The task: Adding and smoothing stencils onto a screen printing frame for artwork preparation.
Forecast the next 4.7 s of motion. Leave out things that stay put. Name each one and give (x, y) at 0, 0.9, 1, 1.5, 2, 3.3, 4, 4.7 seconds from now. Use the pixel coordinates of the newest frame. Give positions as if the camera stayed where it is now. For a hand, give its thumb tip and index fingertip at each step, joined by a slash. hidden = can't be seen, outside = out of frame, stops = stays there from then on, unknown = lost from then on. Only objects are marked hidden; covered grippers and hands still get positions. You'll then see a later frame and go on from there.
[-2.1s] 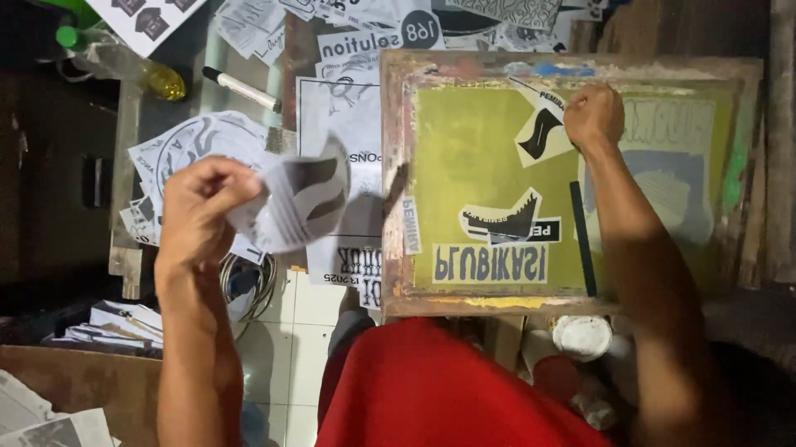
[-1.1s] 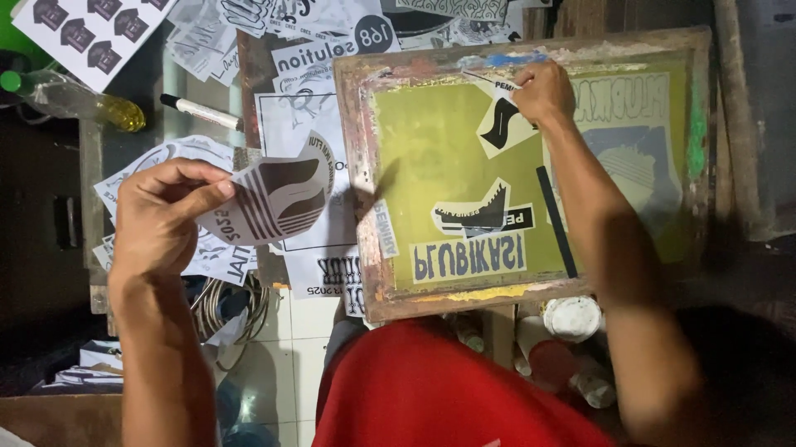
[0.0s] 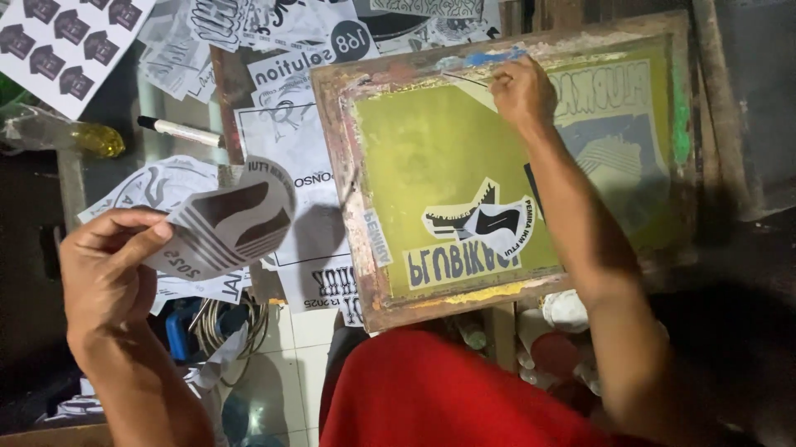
shield-shaped 2025 logo stencil: (224, 228) (218, 231) (215, 231) (215, 233) (204, 235) (426, 154) (421, 154) (417, 152)
narrow triangular stencil with thin line: (473, 86) (469, 84) (468, 83) (475, 91) (495, 197) hidden hidden hidden
left hand: (170, 229)/(158, 220) (163, 233)/(153, 225) (164, 236)/(155, 228) (165, 237)/(155, 229) (150, 244)/(140, 236) (388, 186)/(371, 167) (376, 161)/(372, 148) (408, 197)/(397, 172)
right hand: (500, 79)/(493, 78) (488, 87)/(485, 78) (482, 92)/(484, 77) (482, 90)/(481, 89) (504, 177)/(523, 152) (437, 160)/(449, 149) (452, 144)/(461, 135) (453, 149)/(462, 139)

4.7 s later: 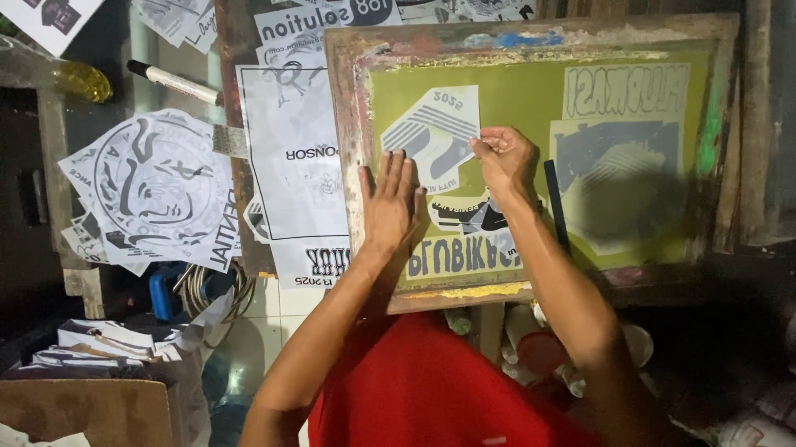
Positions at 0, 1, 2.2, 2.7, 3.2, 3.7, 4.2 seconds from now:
long black strip: (556, 207) (556, 207) (556, 207) (556, 207) (561, 207) (553, 216) (396, 267)
left hand: (419, 187)/(410, 160) (444, 166)/(411, 127) (432, 172)/(401, 134) (432, 173)/(401, 135) (282, 231)/(255, 214) (302, 244)/(276, 224) (395, 250)/(380, 225)
right hand: (473, 143)/(484, 133) (440, 138)/(464, 98) (429, 134)/(454, 91) (428, 136)/(453, 94) (557, 230)/(569, 228) (552, 246)/(560, 245) (412, 289)/(415, 280)

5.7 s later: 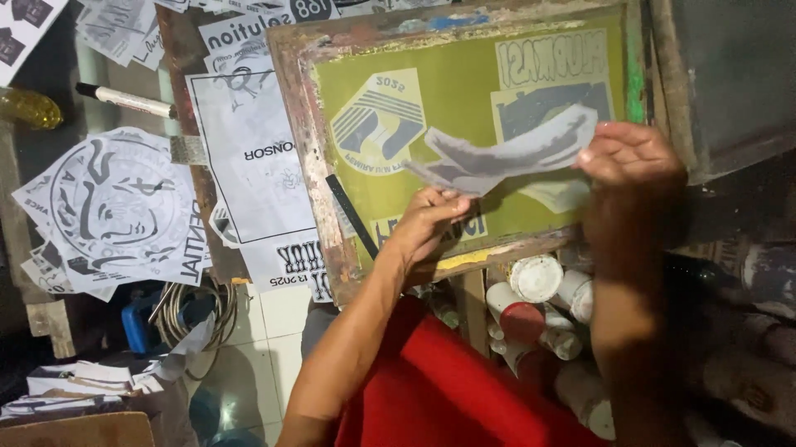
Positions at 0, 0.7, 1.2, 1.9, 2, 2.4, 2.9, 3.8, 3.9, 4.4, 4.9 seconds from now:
small wave logo stencil with curved text: (450, 176) (413, 188) (332, 183) (334, 184) (334, 184) (334, 184) (334, 184) (343, 176) (336, 183) (336, 183) (406, 160)
narrow triangular stencil with thin line: hidden hidden (350, 153) hidden hidden hidden hidden hidden hidden (348, 161) (416, 109)
boot-shaped jagged stencil: (516, 148) (483, 147) (467, 147) (465, 152) (471, 150) (468, 149) (461, 150) (469, 148) stops
left hand: (470, 208)/(455, 216) (419, 214)/(404, 196) (339, 211)/(324, 200) (331, 208)/(283, 182) (380, 197)/(369, 185) (442, 164)/(432, 143) (434, 170)/(424, 160) (341, 181)/(329, 167) (289, 195)/(276, 185) (318, 195)/(297, 182) (389, 191)/(373, 177)
right hand: (595, 156)/(594, 139) (536, 128)/(551, 102) (504, 160)/(513, 150) (495, 163)/(506, 155) (503, 159)/(516, 149) (497, 164)/(508, 157) (493, 164)/(506, 156) (490, 194)/(485, 194) (473, 203)/(469, 202) (401, 217)/(397, 213) (407, 187)/(412, 172)

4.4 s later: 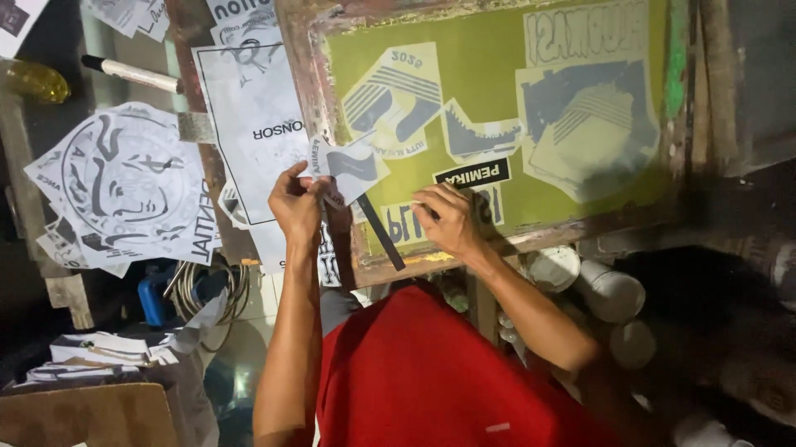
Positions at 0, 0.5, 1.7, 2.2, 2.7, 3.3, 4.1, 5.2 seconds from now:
small wave logo stencil with curved text: (348, 166) (423, 145) (534, 61) (484, 66) stops
narrow triangular stencil with thin line: (361, 145) (429, 100) (402, 178) stops
left hand: (329, 179)/(308, 164) (403, 178)/(386, 163) (383, 187)/(384, 190) (352, 162)/(368, 151) (482, 143)/(469, 102) (479, 139)/(468, 100) (451, 140)/(456, 94) (325, 201)/(311, 182)
right hand: (415, 203)/(411, 200) (423, 175)/(429, 159) (562, 82)/(563, 63) (512, 79)/(514, 58) (512, 84)/(522, 68) (505, 88)/(507, 80) (506, 90)/(504, 84) (495, 193)/(490, 193)

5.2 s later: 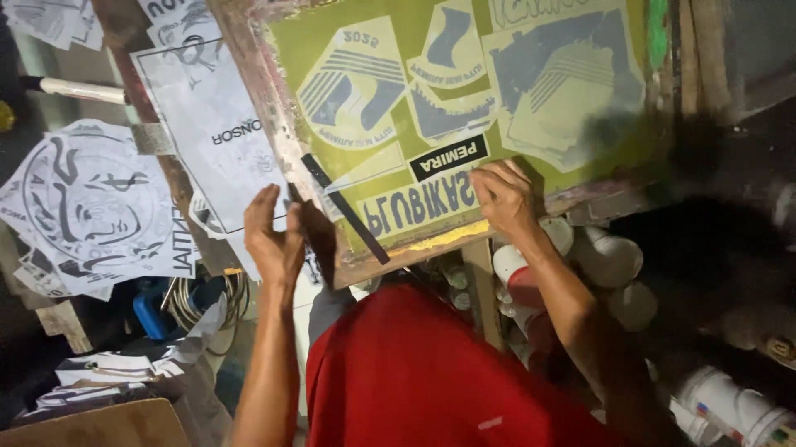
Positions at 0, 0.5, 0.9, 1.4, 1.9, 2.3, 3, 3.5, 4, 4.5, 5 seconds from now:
long black strip: (345, 209) (335, 205) (429, 191) (537, 173) (536, 180) stops
black rectangular PEMIRA stencil: (448, 158) (448, 158) (448, 158) (448, 158) (448, 158) (448, 158) (446, 157) (446, 159) (419, 163) (379, 227) (375, 198)
left hand: (293, 204)/(277, 186) (272, 239)/(257, 223) (271, 257)/(257, 239) (285, 256)/(273, 239) (289, 255)/(275, 238) (292, 255)/(279, 236) (291, 257)/(278, 240) (300, 250)/(287, 233) (399, 182)/(377, 113) (358, 239)/(349, 238) (345, 212)/(337, 205)
right hand: (473, 175)/(467, 175) (354, 229)/(364, 224) (346, 253)/(363, 250) (529, 192)/(539, 187) (485, 172)/(473, 166) (485, 164)/(472, 166) (487, 163)/(476, 164) (485, 157)/(483, 160) (485, 131)/(467, 132) (417, 222)/(421, 201) (415, 191)/(418, 176)

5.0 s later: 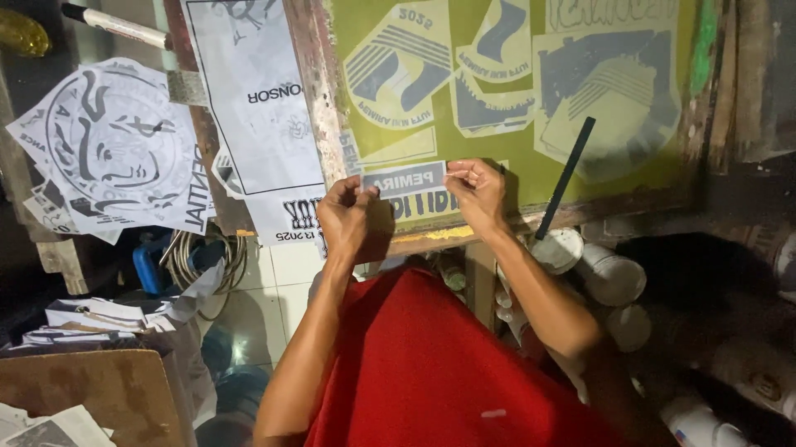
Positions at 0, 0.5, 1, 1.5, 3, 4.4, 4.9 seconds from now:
black rectangular PEMIRA stencil: (404, 180) (406, 192) (403, 207) (256, 154) (495, 146) (493, 137) (493, 137)
left hand: (373, 189)/(366, 181) (370, 203)/(364, 195) (368, 219)/(363, 209) (230, 189)/(212, 189) (465, 160)/(459, 139) (378, 107)/(367, 77) (376, 99)/(360, 61)
right hand: (445, 180)/(449, 165) (446, 190)/(451, 174) (447, 211)/(453, 196) (489, 188)/(505, 160) (521, 156)/(530, 150) (408, 109)/(423, 88) (408, 110)/(432, 80)

